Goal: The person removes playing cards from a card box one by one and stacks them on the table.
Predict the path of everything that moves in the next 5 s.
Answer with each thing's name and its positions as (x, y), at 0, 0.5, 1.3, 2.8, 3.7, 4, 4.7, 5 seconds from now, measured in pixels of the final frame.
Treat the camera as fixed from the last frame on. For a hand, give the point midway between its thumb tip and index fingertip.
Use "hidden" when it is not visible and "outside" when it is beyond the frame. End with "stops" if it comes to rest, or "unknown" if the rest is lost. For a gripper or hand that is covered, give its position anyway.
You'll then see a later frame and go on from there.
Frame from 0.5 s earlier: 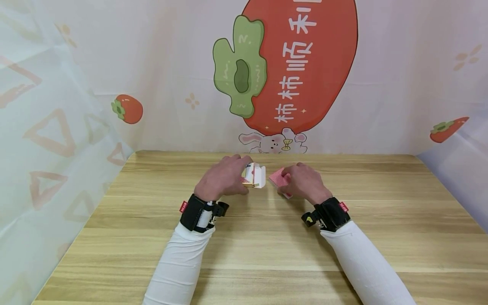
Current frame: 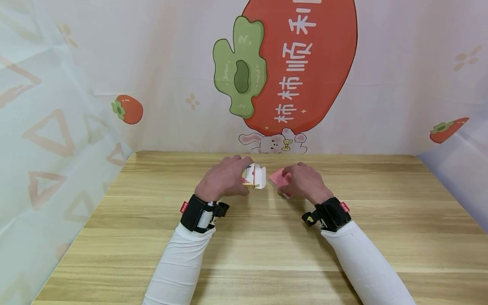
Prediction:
right hand: (278, 185) (276, 178) (260, 177) (265, 172) (267, 171) (260, 180) (260, 184) (262, 185)

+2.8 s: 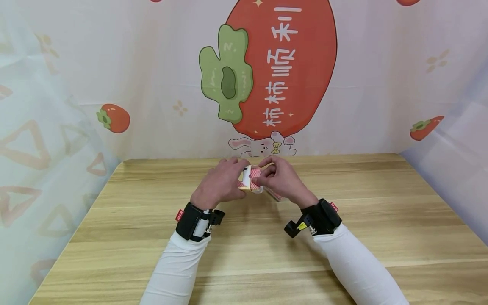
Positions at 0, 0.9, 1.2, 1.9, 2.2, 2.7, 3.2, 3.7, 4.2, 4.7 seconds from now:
red-backed playing card: (255, 177) (256, 177) (258, 179) (257, 181) (258, 181) (260, 178) (272, 170) (271, 176) stops
left hand: (242, 182) (239, 181) (241, 182) (241, 183) (241, 183) (236, 180) stops
right hand: (254, 175) (256, 174) (249, 182) (249, 187) (252, 187) (259, 184) (269, 175) (268, 181) (268, 184) (268, 185)

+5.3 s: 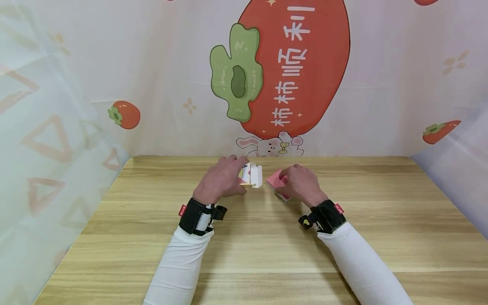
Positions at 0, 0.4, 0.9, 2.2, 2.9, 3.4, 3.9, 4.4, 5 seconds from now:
red-backed playing card: (279, 180) (279, 180) (283, 190) stops
red-backed playing card: hidden hidden hidden hidden (263, 175) (264, 174) (267, 178) (268, 179) (276, 175)
left hand: (242, 179) (242, 179) (242, 179) (251, 180) (247, 177) (245, 176) (247, 179) (247, 179) (242, 177)
right hand: (275, 186) (275, 187) (275, 183) (259, 180) (263, 173) (268, 171) (259, 180) (260, 181) (271, 179)

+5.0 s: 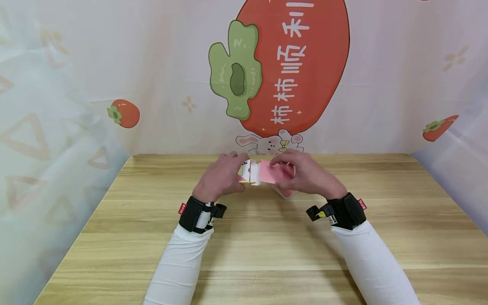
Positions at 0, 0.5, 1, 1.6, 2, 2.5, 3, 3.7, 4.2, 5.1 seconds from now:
red-backed playing card: (275, 173) (280, 168) (278, 171) (275, 175) (275, 176) (276, 177) (275, 178) (274, 178) (279, 187) (279, 187)
right hand: (270, 177) (275, 173) (274, 177) (274, 181) (274, 182) (275, 185) (274, 184) (274, 185) (274, 179) (254, 176)

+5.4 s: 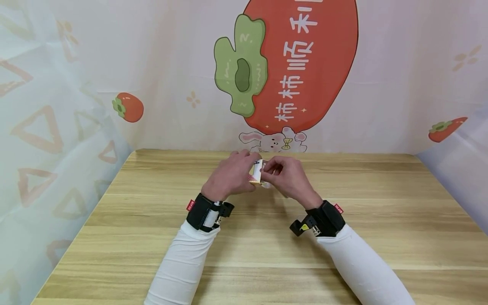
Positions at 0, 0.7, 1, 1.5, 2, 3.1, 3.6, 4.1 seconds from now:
red-backed playing card: hidden (265, 170) (265, 171) (266, 171) (268, 172) (271, 173) (280, 165) (283, 166)
left hand: (254, 176) (251, 174) (250, 173) (247, 173) (249, 175) (248, 175) (244, 172) (244, 172)
right hand: (259, 175) (264, 168) (266, 167) (266, 167) (258, 176) (266, 177) (275, 167) (279, 171)

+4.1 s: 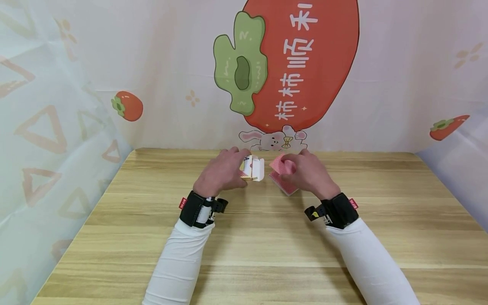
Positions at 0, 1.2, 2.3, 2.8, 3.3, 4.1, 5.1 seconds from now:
red-backed playing card: (283, 165) (281, 173) (281, 175) (281, 174) (281, 175) (282, 178) hidden
left hand: (244, 171) (244, 171) (244, 172) (245, 172) (245, 172) (246, 173) (253, 174)
right hand: (279, 170) (278, 179) (278, 181) (278, 181) (278, 181) (274, 171) (259, 173)

